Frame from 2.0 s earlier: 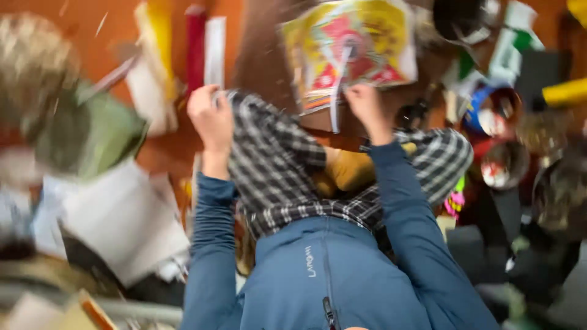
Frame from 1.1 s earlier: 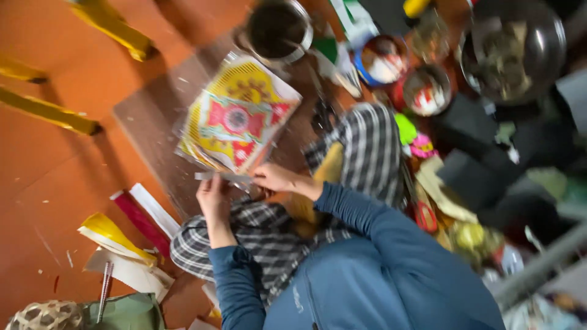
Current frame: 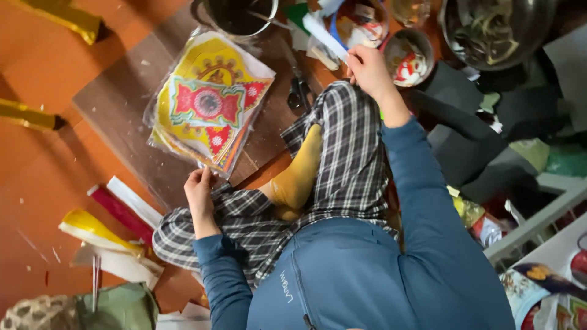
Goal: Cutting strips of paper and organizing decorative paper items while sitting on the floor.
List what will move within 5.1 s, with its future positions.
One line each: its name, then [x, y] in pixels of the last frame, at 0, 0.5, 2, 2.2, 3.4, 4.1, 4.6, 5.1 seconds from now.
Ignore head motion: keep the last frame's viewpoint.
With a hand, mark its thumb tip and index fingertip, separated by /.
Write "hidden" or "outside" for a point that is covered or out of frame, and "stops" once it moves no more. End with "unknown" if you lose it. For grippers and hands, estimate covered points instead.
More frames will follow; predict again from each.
white paper strip: [327, 38] [314, 34] [300, 32] [300, 32] [300, 32] [300, 32] [300, 32] [322, 23]
yellow and red shaped decorative paper: [217, 92] [217, 92] [205, 138] [194, 156] [160, 213] [179, 192] [186, 143] [227, 108]
small red and green paper ornament: [207, 103] [207, 103] [208, 150] [206, 171] [194, 221] [212, 199] [210, 137] [246, 109]
rectangular yellow decorative paper pack: [225, 154] [225, 154] [225, 154] [225, 154] [177, 111] [197, 129] [156, 106] [156, 106]
clear plastic bag: [213, 99] [213, 99] [203, 141] [191, 159] [161, 215] [180, 193] [187, 143] [231, 109]
left hand: [205, 168]/[210, 171] [195, 164]/[191, 164] [194, 151]/[154, 148] [183, 147]/[127, 146] [139, 226]/[134, 206] [159, 202]/[150, 190] [173, 161]/[172, 165] [160, 168]/[153, 171]
right hand: [348, 58]/[346, 64] [329, 54]/[339, 51] [236, 124]/[226, 118] [233, 143]/[218, 148] [202, 46]/[194, 51] [240, 137]/[223, 123] [233, 134]/[220, 117] [315, 55]/[325, 40]

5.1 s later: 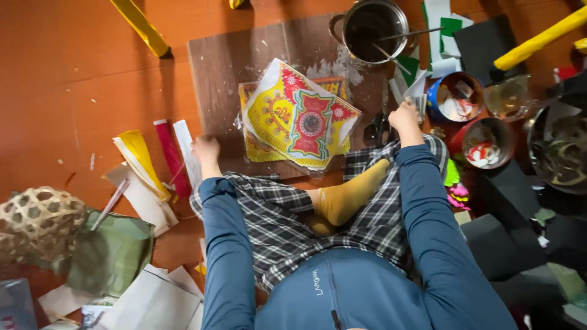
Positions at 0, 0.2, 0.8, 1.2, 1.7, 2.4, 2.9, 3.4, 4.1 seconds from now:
white paper strip: [415, 88] [422, 83] [424, 80] [422, 81] [412, 83] stops
yellow and red shaped decorative paper: [295, 117] [295, 117] [295, 117] [295, 117] [300, 112] [299, 124] [301, 127] [286, 119] [278, 128]
small red and green paper ornament: [311, 125] [311, 125] [311, 125] [311, 125] [316, 120] [313, 125] [315, 130] [300, 119] [298, 124]
clear plastic bag: [299, 119] [299, 119] [299, 119] [299, 119] [303, 114] [301, 122] [305, 127] [352, 107] [295, 133]
left hand: [212, 134]/[205, 134] [211, 136]/[208, 129] [223, 140]/[210, 131] [222, 142]/[203, 136] [252, 126]/[241, 108] [258, 140]/[259, 135] [269, 138]/[250, 128] [248, 137]/[246, 129] [291, 176]/[287, 168]
right hand: [391, 110]/[404, 102] [401, 109]/[414, 93] [409, 107]/[411, 93] [406, 110]/[408, 96] [357, 118]/[366, 107] [350, 119]/[349, 121] [350, 124]/[354, 122] [399, 95]/[402, 99] [279, 169]/[278, 166]

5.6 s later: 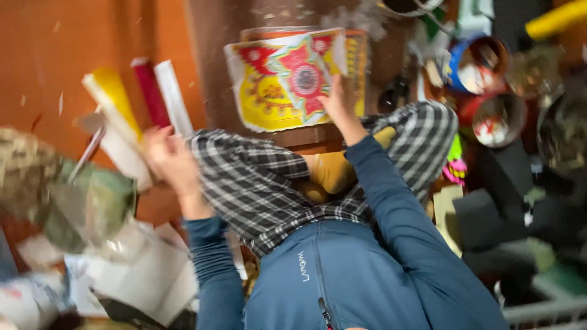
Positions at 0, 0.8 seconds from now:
yellow and red shaped decorative paper: [283, 82] [315, 68]
left hand: [179, 134]/[172, 126] [293, 98]/[298, 90]
right hand: [316, 95]/[333, 73] [297, 113]/[295, 113]

